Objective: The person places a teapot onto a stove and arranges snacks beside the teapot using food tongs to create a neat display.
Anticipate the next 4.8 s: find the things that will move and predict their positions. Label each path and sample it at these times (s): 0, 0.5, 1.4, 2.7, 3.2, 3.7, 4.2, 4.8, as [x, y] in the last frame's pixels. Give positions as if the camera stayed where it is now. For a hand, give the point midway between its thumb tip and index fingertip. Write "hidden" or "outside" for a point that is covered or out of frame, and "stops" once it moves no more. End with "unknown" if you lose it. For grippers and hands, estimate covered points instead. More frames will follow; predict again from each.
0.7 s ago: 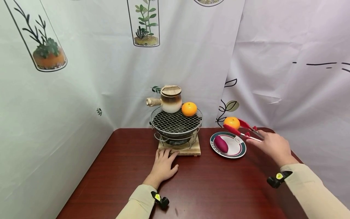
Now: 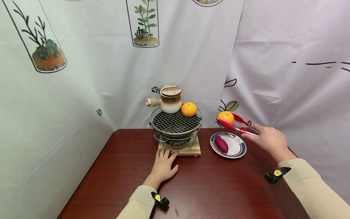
orange: [226, 118] [220, 113] [206, 112] [190, 117] [188, 119] stops
red food tongs: [242, 128] [237, 123] [225, 120] [210, 123] [207, 123] [207, 125] [218, 127] [235, 134]
right hand: [247, 130] [242, 126] [229, 122] [212, 126] [209, 126] [210, 127] [222, 130] [239, 138]

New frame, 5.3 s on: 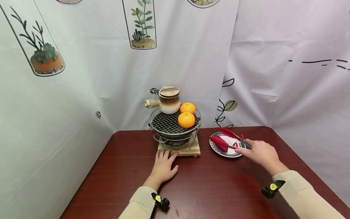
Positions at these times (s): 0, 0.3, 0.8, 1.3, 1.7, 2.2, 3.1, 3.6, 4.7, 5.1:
purple sweet potato: [220, 144] [220, 144] [221, 142] [223, 140] [222, 135] [219, 125] [207, 109] [196, 105] [168, 115] [167, 117]
red food tongs: [236, 143] [237, 146] [238, 147] [239, 145] [239, 140] [237, 131] [226, 113] [217, 109] [188, 116] [186, 118]
right hand: [240, 147] [242, 151] [242, 152] [244, 150] [244, 144] [241, 135] [231, 117] [221, 112] [190, 119] [188, 121]

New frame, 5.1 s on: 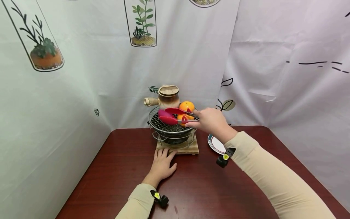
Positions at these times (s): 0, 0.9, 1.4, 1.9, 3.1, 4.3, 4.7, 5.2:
red food tongs: [186, 117] [184, 118] [185, 116] [205, 110] [261, 122] [265, 137] [265, 141] [267, 144]
right hand: [187, 120] [188, 122] [188, 118] [208, 112] [265, 129] [271, 145] [271, 148] [272, 150]

